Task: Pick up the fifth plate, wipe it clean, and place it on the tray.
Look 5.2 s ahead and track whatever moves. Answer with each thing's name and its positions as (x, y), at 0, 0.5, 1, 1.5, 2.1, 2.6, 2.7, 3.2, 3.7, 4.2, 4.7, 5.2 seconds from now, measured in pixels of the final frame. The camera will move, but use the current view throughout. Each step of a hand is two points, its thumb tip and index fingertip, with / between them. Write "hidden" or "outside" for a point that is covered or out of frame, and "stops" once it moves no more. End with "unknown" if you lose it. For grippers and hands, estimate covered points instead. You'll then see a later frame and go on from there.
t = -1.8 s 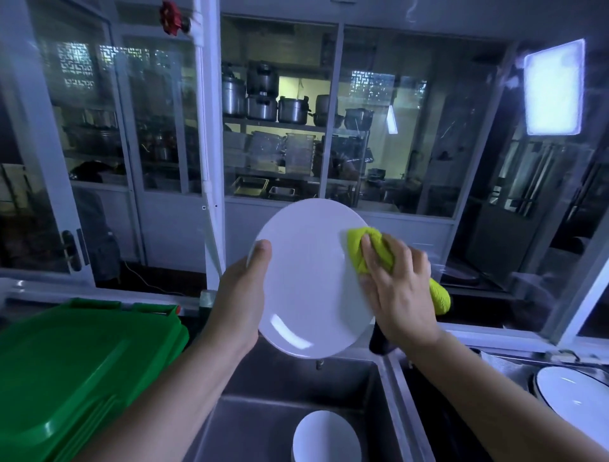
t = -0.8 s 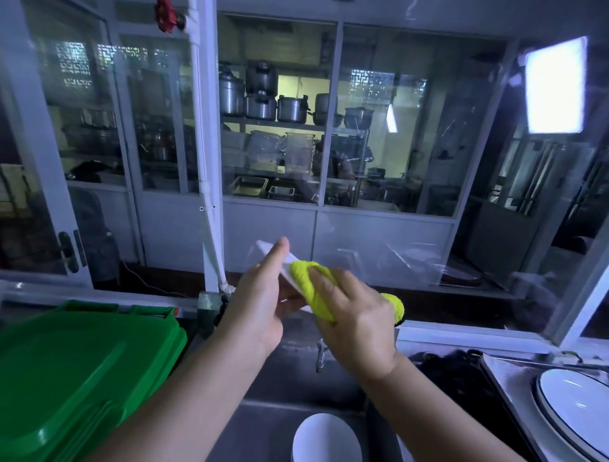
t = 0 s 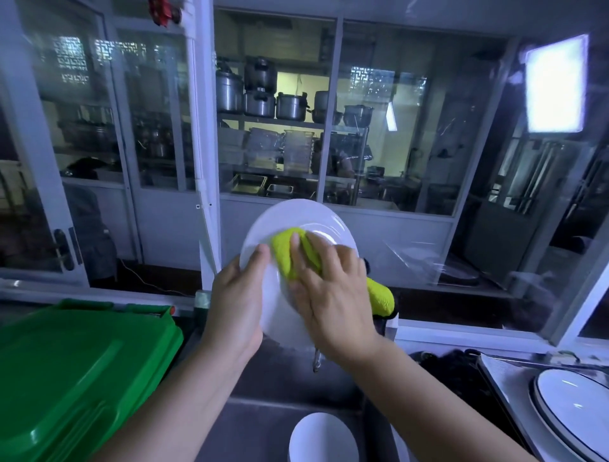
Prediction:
white round plate: (299, 272) (294, 283) (283, 286) (295, 288) (304, 294) (304, 295) (307, 284) (306, 296) (296, 310) (273, 281) (274, 293) (280, 287)
yellow-green and dark gray cloth: (314, 262) (335, 258) (339, 269) (335, 279) (358, 303) (340, 273) (347, 280) (360, 311) (334, 271) (345, 323) (292, 287) (294, 285)
left hand: (262, 242)/(276, 243) (262, 249)/(274, 256) (254, 256)/(255, 267) (280, 266)/(264, 292) (289, 268)/(296, 258) (308, 271)/(305, 277) (302, 266)/(293, 279) (296, 281)/(300, 266) (294, 270)/(304, 274) (229, 252)/(244, 249) (233, 261)/(248, 260) (239, 250)/(258, 248)
right hand: (294, 273)/(295, 238) (322, 262)/(315, 236) (344, 276)/(333, 252) (342, 226)/(332, 199) (364, 243)/(356, 236) (334, 227)/(325, 210) (360, 222)/(349, 206) (365, 247)/(360, 248) (317, 237)/(311, 215) (356, 270)/(348, 257) (284, 316)/(287, 292) (281, 297)/(282, 256)

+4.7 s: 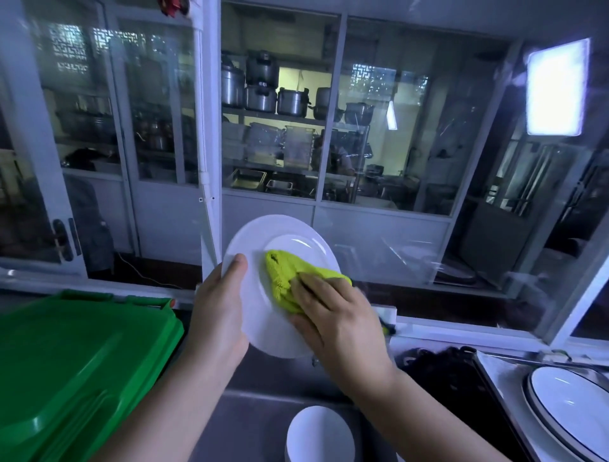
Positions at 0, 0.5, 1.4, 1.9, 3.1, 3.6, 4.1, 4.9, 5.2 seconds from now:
white round plate: (282, 285) (289, 279) (264, 286) (269, 271) outside outside outside outside outside
yellow-green and dark gray cloth: (300, 280) (303, 277) (313, 310) (248, 320) outside outside outside outside outside
left hand: (243, 253)/(257, 252) (249, 242)/(268, 240) (214, 252)/(231, 249) (215, 255)/(238, 273) (607, 406)/outside outside outside outside outside
right hand: (292, 307)/(295, 285) (290, 289)/(292, 249) (321, 285)/(318, 259) (239, 329)/(228, 304) outside outside outside outside outside

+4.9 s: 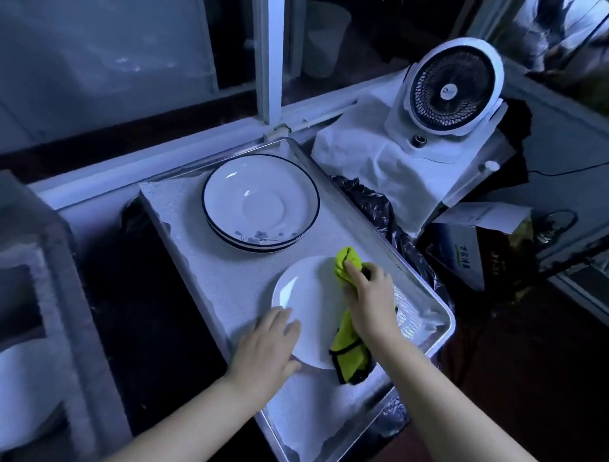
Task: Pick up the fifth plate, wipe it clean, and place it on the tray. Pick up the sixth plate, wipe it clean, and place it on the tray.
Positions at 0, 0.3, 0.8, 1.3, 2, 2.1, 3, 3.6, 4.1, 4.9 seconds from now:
white round plate: (19, 391) (19, 391) (19, 391) (19, 391) (19, 391) (19, 391) outside outside hidden hidden
yellow-green and dark gray cloth: (349, 319) (334, 299) (344, 346) (121, 362) outside outside outside outside hidden hidden
left hand: (295, 400)/(293, 349) (282, 380)/(273, 349) (279, 372)/(267, 343) (74, 393)/(61, 380) outside outside outside outside unknown
right hand: (348, 286)/(347, 262) (293, 291)/(285, 272) (308, 364)/(292, 346) (133, 357)/(100, 325) outside outside outside outside unknown

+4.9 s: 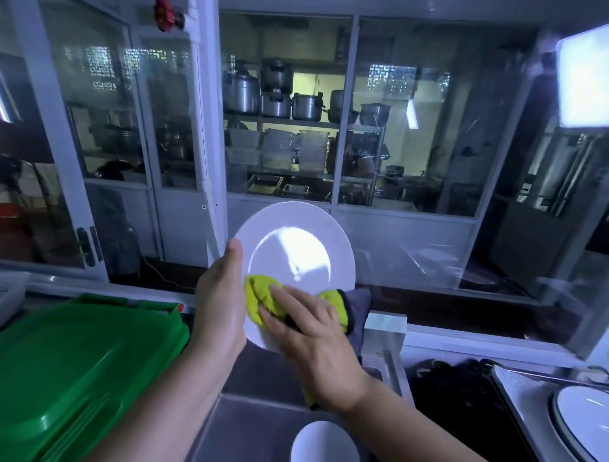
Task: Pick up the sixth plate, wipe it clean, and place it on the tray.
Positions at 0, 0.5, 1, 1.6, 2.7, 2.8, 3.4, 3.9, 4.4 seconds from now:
white round plate: (293, 276) (311, 291) (300, 278) (322, 312) (312, 256) (307, 256) (322, 276) (297, 274) (310, 271)
yellow-green and dark gray cloth: (309, 310) (331, 264) (341, 294) (358, 268) (314, 315) (328, 320) (388, 331) (331, 286) (340, 290)
left hand: (235, 236)/(258, 254) (247, 238)/(277, 270) (249, 261)/(266, 261) (294, 243)/(316, 267) (250, 225)/(277, 238) (242, 224)/(268, 235) (252, 235)/(279, 249) (290, 239)/(306, 255) (269, 247)/(283, 249)
right hand: (277, 329)/(259, 303) (287, 271)/(279, 237) (349, 241)/(357, 209) (336, 247)/(335, 214) (286, 330)/(275, 299) (313, 335)/(299, 309) (362, 254)/(362, 252) (330, 287)/(317, 263) (334, 297)/(334, 274)

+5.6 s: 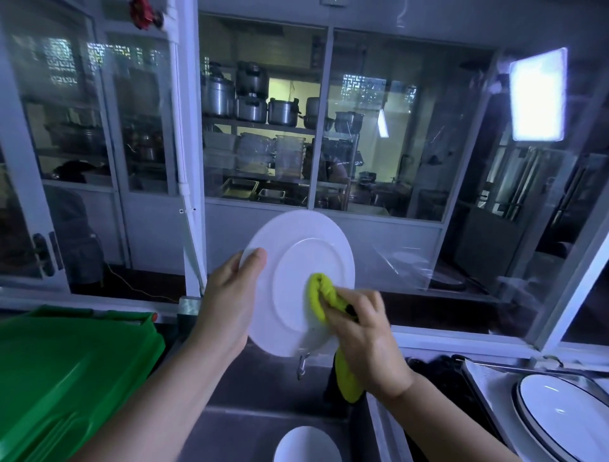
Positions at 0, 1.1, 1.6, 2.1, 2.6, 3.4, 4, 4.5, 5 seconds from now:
white round plate: (298, 283) (312, 298) (311, 316) (324, 273) (301, 320) (295, 304) (258, 300) (223, 282) (255, 289)
yellow-green and dark gray cloth: (333, 314) (358, 327) (345, 297) (345, 324) (340, 298) (330, 307) (322, 309) (272, 333) (247, 333)
left hand: (261, 249)/(270, 259) (311, 280)/(310, 265) (328, 282)/(310, 295) (312, 287)/(320, 267) (309, 280)/(307, 292) (267, 268)/(279, 275) (221, 255)/(234, 252) (174, 247)/(194, 250) (220, 277)/(236, 289)
right hand: (334, 311)/(323, 289) (381, 259)/(367, 260) (340, 247)/(325, 239) (368, 265)/(358, 270) (331, 253)/(321, 236) (316, 280)/(335, 244) (314, 289)/(304, 275) (283, 315)/(291, 277) (235, 342)/(226, 315)

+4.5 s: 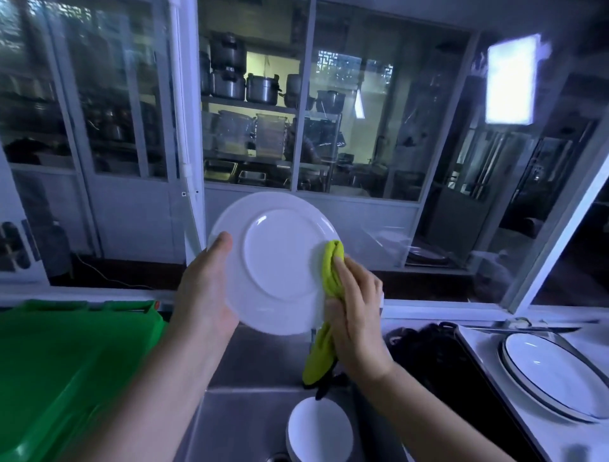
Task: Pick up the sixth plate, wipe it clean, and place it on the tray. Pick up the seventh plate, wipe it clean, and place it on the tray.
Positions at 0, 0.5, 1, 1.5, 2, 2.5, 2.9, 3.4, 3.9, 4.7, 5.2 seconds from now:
white round plate: (276, 263) (304, 269) (420, 324) outside outside outside outside outside outside outside hidden
yellow-green and dark gray cloth: (327, 310) (303, 311) (454, 339) outside outside outside outside outside outside (531, 410) (362, 404)
left hand: (224, 230)/(241, 233) (267, 259)/(284, 270) (395, 295)/(406, 294) (605, 370)/outside outside outside outside outside outside (449, 441)/(441, 423) (292, 427)/(288, 434)
right hand: (337, 292)/(341, 256) (292, 321)/(280, 295) (457, 321)/(447, 297) outside outside outside outside outside outside (530, 409)/(517, 385) (360, 394)/(360, 378)

